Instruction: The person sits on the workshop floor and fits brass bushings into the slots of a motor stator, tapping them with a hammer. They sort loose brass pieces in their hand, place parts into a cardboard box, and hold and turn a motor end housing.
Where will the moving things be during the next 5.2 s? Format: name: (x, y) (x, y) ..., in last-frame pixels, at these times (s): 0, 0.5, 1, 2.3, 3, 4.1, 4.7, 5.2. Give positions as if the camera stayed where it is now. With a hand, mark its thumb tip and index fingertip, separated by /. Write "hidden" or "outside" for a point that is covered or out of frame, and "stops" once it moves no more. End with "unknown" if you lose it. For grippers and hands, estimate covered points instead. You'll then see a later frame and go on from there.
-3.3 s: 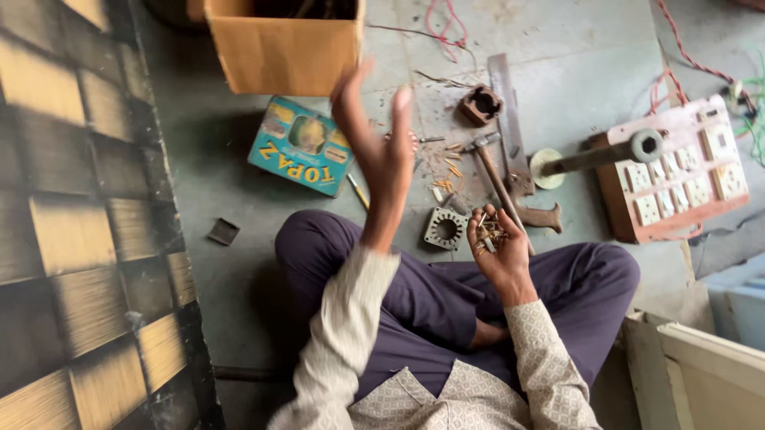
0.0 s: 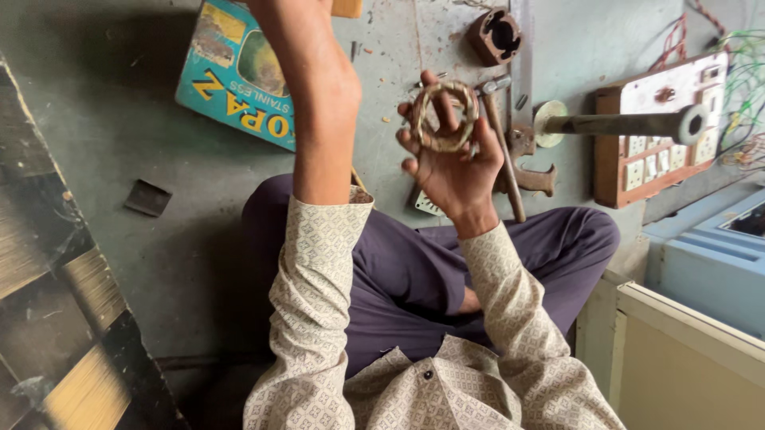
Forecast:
cardboard box: (344, 7) (344, 7) (344, 7) (344, 7) (344, 7) (344, 7) outside outside
square slotted steel stator core: (428, 203) (428, 203) (428, 203) (427, 197) (425, 182) (462, 27) outside hidden
taped wire coil rings: (443, 116) (440, 145) (465, 81) hidden hidden hidden outside outside
right hand: (486, 118)/(427, 82) (495, 149)/(425, 104) (533, 72)/(425, 41) (415, 220)/(425, 169) (409, 203)/(433, 152) (435, 56)/outside outside (354, 46)/(353, 36)

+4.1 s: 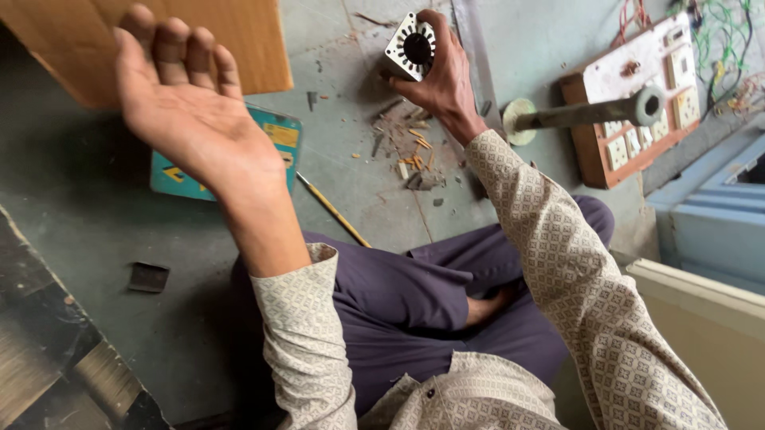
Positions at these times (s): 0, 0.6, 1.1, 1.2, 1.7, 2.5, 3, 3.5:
cardboard box: (179, 30) outside (229, 14) (240, 35) (288, 40) (296, 49) (304, 43) (284, 36)
square slotted steel stator core: (415, 48) outside hidden hidden hidden hidden hidden hidden
round brown wound motor part: hidden (207, 24) (207, 24) (207, 24) (207, 24) (210, 68) (212, 87) (203, 77)
left hand: (116, 50)/(142, 18) (220, 44)/outside (128, 72)/(92, 30) (110, 64)/outside (155, 133)/(67, 59) (159, 110)/(74, 87) (147, 113)/(81, 87) (149, 114)/(89, 84)
right hand: (396, 80)/(422, 17) outside (310, 95)/(305, 88) (311, 107)/(304, 100) (309, 132)/(295, 96) outside (188, 99)/(190, 64) unknown

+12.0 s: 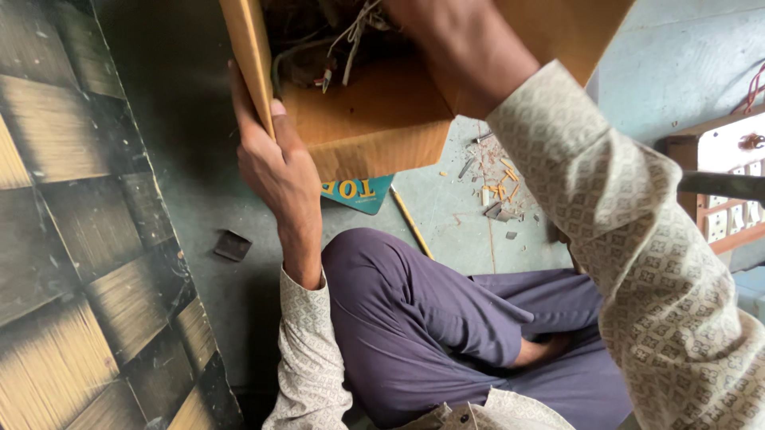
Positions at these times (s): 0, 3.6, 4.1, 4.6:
cardboard box: (377, 84) (373, 72) (380, 16) outside

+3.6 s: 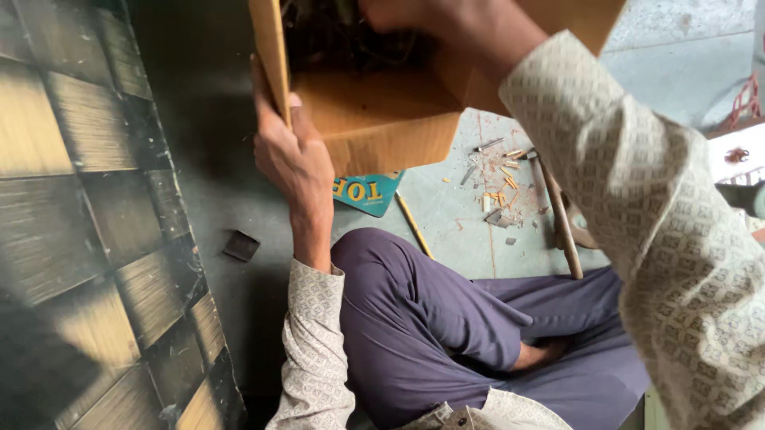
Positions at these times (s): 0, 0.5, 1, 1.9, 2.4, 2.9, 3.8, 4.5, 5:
cardboard box: (382, 84) (391, 33) outside (368, 28) (373, 42) stops

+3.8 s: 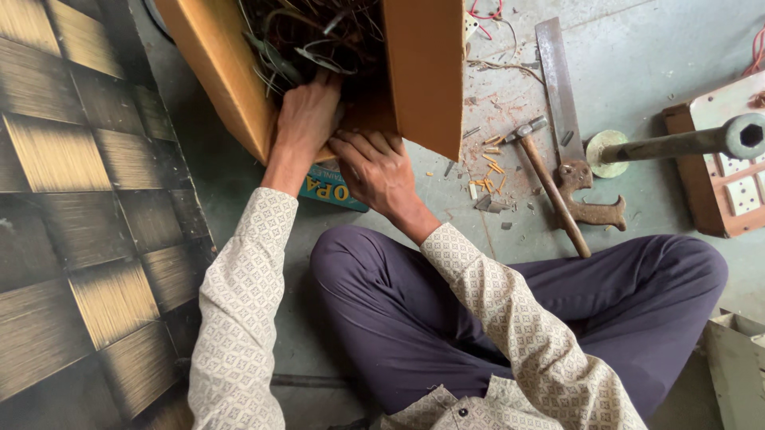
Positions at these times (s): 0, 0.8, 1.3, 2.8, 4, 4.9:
cardboard box: (335, 66) (331, 70) (331, 69) (292, 69) hidden hidden
square slotted steel stator core: (470, 26) (470, 26) hidden hidden hidden (435, 83)
left hand: (338, 102)/(333, 76) (339, 88)/(341, 83) (340, 88)/(340, 84) (249, 11)/(222, 4) unknown
right hand: (344, 159)/(335, 140) (342, 158)/(333, 139) (343, 158)/(334, 138) (470, 263)/(467, 243) (670, 269)/(704, 259) (665, 265)/(696, 253)

